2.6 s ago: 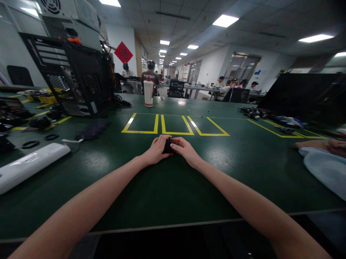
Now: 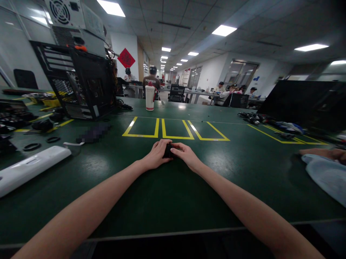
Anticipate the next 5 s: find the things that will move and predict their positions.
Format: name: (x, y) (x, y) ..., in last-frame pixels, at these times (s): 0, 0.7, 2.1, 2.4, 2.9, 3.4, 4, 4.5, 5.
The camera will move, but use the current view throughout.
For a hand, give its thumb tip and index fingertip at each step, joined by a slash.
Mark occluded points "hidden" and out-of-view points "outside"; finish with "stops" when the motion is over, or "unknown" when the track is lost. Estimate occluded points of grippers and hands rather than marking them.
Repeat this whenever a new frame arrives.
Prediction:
right hand: (172, 150)/(171, 146) (172, 152)/(172, 146) (173, 155)/(173, 147) (173, 152)/(172, 146) (173, 152)/(173, 148) (173, 155)/(173, 148) (173, 155)/(173, 148) (172, 158)/(174, 148) (173, 153)/(172, 147)

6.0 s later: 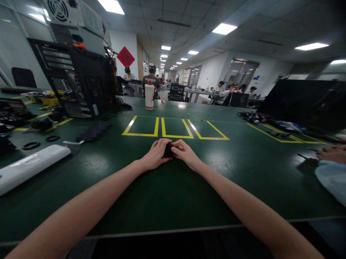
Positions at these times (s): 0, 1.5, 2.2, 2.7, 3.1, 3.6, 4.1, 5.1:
right hand: (173, 149)/(173, 147) (172, 151)/(171, 145) (172, 156)/(172, 146) (172, 150)/(171, 145) (173, 150)/(173, 147) (172, 153)/(173, 146) stops

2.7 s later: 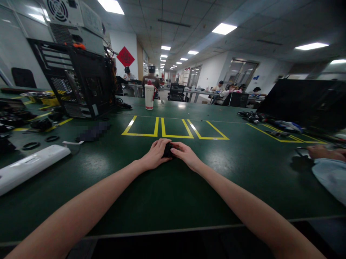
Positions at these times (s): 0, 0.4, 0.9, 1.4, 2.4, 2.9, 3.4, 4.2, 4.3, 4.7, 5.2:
black plastic ring: (171, 149) (171, 149) (171, 149) (171, 149) (171, 149) (171, 149) (171, 149) (174, 151) (174, 153) (180, 158) (183, 152)
left hand: (170, 158)/(173, 142) (170, 158)/(173, 142) (170, 158)/(173, 142) (170, 158)/(173, 143) (170, 158)/(173, 142) (170, 158)/(172, 142) (170, 158)/(173, 142) (169, 155)/(167, 139) stops
right hand: (172, 150)/(171, 145) (173, 150)/(173, 147) (172, 153)/(173, 146) (172, 156)/(173, 146) (172, 154)/(171, 145) (173, 150)/(171, 144) (172, 151)/(171, 145) (172, 151)/(172, 146) (172, 153)/(172, 147) (181, 168)/(174, 151) (180, 157)/(181, 147)

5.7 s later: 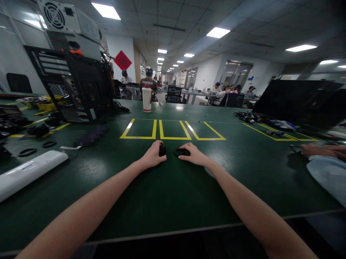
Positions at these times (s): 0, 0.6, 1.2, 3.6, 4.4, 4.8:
black cylindrical housing: (162, 150) (161, 151) (125, 222) hidden (169, 147) (167, 149)
black plastic ring: (182, 153) (181, 153) (141, 219) hidden (172, 146) (170, 148)
left hand: (166, 156)/(165, 143) (167, 158)/(164, 144) (120, 231)/(139, 201) unknown
right hand: (180, 157)/(179, 149) (180, 158)/(179, 149) (140, 235)/(131, 206) (167, 225)/(154, 208) (173, 146)/(171, 143) (171, 152)/(170, 145)

